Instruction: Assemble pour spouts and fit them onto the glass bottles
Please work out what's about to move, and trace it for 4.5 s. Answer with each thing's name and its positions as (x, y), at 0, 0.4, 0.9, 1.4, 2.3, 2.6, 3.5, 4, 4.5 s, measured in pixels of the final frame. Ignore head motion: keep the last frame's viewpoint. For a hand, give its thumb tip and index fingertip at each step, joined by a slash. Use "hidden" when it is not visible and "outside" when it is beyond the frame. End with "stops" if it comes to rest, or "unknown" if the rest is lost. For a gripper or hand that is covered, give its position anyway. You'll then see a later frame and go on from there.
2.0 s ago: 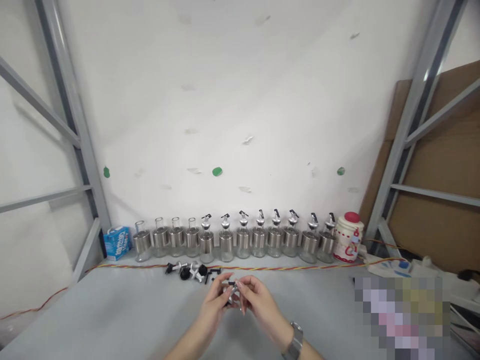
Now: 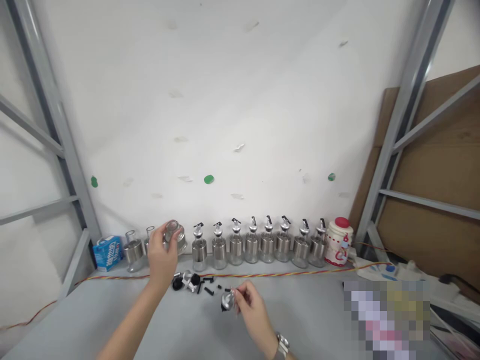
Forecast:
silver pour spout with black lever: (227, 299) (237, 292) (222, 291) (224, 298) (224, 305) (223, 308) (224, 309) (229, 295) (228, 293)
glass bottle with steel sleeve: (175, 238) (220, 323) (226, 339) (227, 345) (228, 345) (229, 345) (230, 345) (231, 327) (231, 329)
left hand: (178, 235)/(172, 225) (222, 308)/(223, 291) (229, 316)/(229, 300) (231, 305)/(230, 281) (235, 308)/(234, 289) (234, 306)/(233, 289) (232, 308)/(232, 292) (237, 304)/(227, 279) (234, 298)/(234, 277)
right hand: (235, 288)/(238, 298) (247, 268)/(247, 275) (231, 273)/(231, 282) (230, 281)/(227, 290) (231, 291)/(232, 305) (230, 294)/(231, 308) (229, 296)/(232, 312) (235, 280)/(227, 285) (252, 279)/(240, 273)

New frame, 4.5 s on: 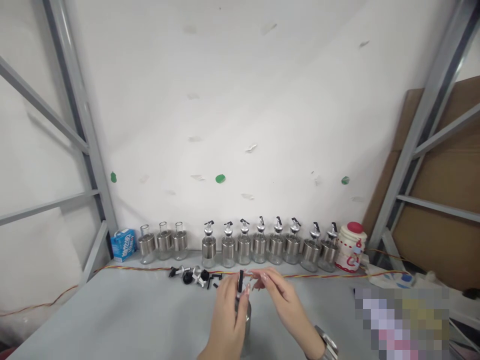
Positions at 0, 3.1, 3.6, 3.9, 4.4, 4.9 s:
silver pour spout with black lever: (241, 288) (195, 226) stops
glass bottle with steel sleeve: (245, 322) (196, 245) stops
black ribbed stopper: (173, 272) (173, 272) (173, 272) (173, 272) (183, 280) (190, 281)
black spout lever: (216, 286) (216, 286) (216, 286) (216, 286) (220, 289) (239, 293)
left hand: (247, 293)/(245, 274) (201, 246)/(193, 239) (176, 256)/(174, 254) (182, 267)/(183, 264) (192, 275)/(193, 268) (200, 277)/(202, 268)

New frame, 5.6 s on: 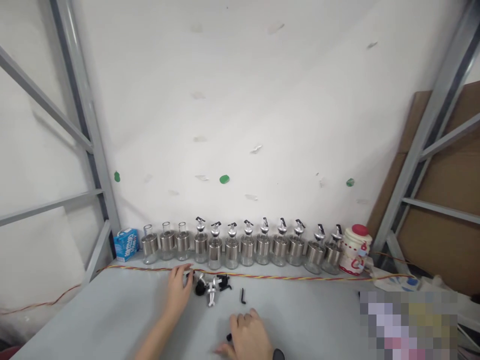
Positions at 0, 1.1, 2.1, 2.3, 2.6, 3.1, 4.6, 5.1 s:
silver pour spout body: (211, 294) (210, 289) (250, 287) (245, 292) (247, 297) stops
black ribbed stopper: hidden (188, 276) (227, 289) (233, 301) (233, 300) (235, 297) (234, 304) (236, 305)
left hand: (191, 271)/(192, 266) (191, 276)/(189, 275) (233, 296)/(233, 281) (233, 310)/(236, 288) (239, 311)/(238, 292) (239, 301)/(235, 306) (234, 289)/(240, 308) (237, 292)/(240, 308)
right hand: (220, 353)/(234, 330) (211, 298)/(213, 289) (249, 296)/(246, 284) (248, 305)/(243, 310) (252, 308)/(247, 317) (249, 310)/(246, 313) (244, 303)/(244, 318) (249, 292)/(246, 316)

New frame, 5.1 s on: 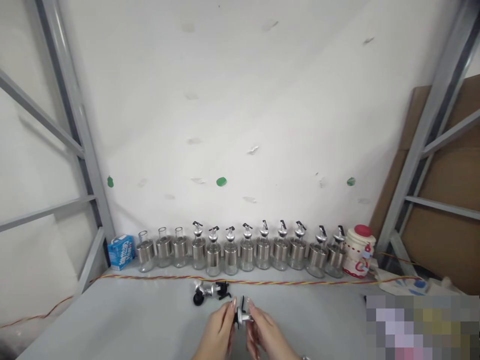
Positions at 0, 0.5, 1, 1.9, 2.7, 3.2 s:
glass bottle with steel sleeve: (180, 248) (180, 248) (180, 248) hidden (185, 294) (185, 294)
silver pour spout body: (242, 316) (245, 318) (243, 318) (240, 314) (242, 328) (240, 314)
black ribbed stopper: (235, 316) (235, 317) (234, 318) (232, 312) (234, 330) hidden
left hand: (236, 302)/(239, 319) (239, 306)/(244, 323) (222, 289)/(226, 304) unknown
right hand: (249, 302)/(246, 328) (247, 306)/(245, 328) (245, 307)/(244, 330) (244, 308)/(239, 327) (245, 305)/(246, 333) (247, 303)/(244, 316)

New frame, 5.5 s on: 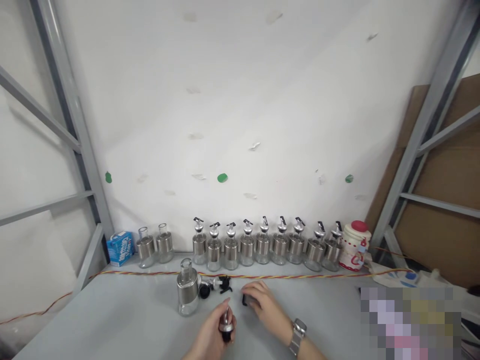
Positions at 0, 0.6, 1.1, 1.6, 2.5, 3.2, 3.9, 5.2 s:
silver pour spout body: (226, 324) (228, 330) (227, 316) (226, 312) (229, 308) (230, 312) stops
black spout lever: (245, 299) (241, 308) (240, 305) (240, 303) (242, 301) (238, 311) stops
left hand: (230, 299)/(229, 319) (236, 299)/(235, 321) (238, 309)/(234, 317) (236, 310)/(234, 308) (234, 308)/(235, 299) (236, 313)/(240, 305) (236, 314)/(239, 307) (238, 319)/(240, 306)
right hand: (253, 301)/(241, 294) (244, 306)/(243, 312) (242, 298)/(244, 311) (245, 293)/(250, 308) (249, 295)/(249, 301) (245, 303)/(250, 303) (247, 304)/(253, 306) (247, 302)/(254, 307)

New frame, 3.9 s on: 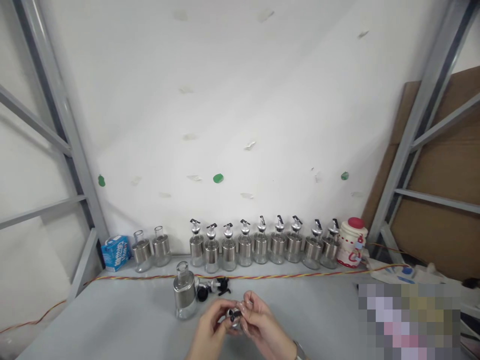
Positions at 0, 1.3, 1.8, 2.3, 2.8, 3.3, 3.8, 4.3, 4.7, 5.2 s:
left hand: (233, 317)/(236, 309) (235, 322)/(237, 308) (231, 317)/(237, 310) (234, 321)/(240, 312) (233, 326)/(240, 311) (231, 317)/(239, 313) (233, 312)/(237, 315) (230, 303)/(231, 314) (227, 298)/(229, 305) (231, 300)/(230, 306)
right hand: (243, 306)/(251, 308) (244, 304)/(252, 309) (244, 304)/(252, 309) (245, 303)/(253, 309) (244, 305)/(251, 310) (242, 306)/(249, 312) (238, 305)/(246, 310) (236, 304)/(243, 306) (234, 299)/(227, 314) (234, 300)/(225, 320)

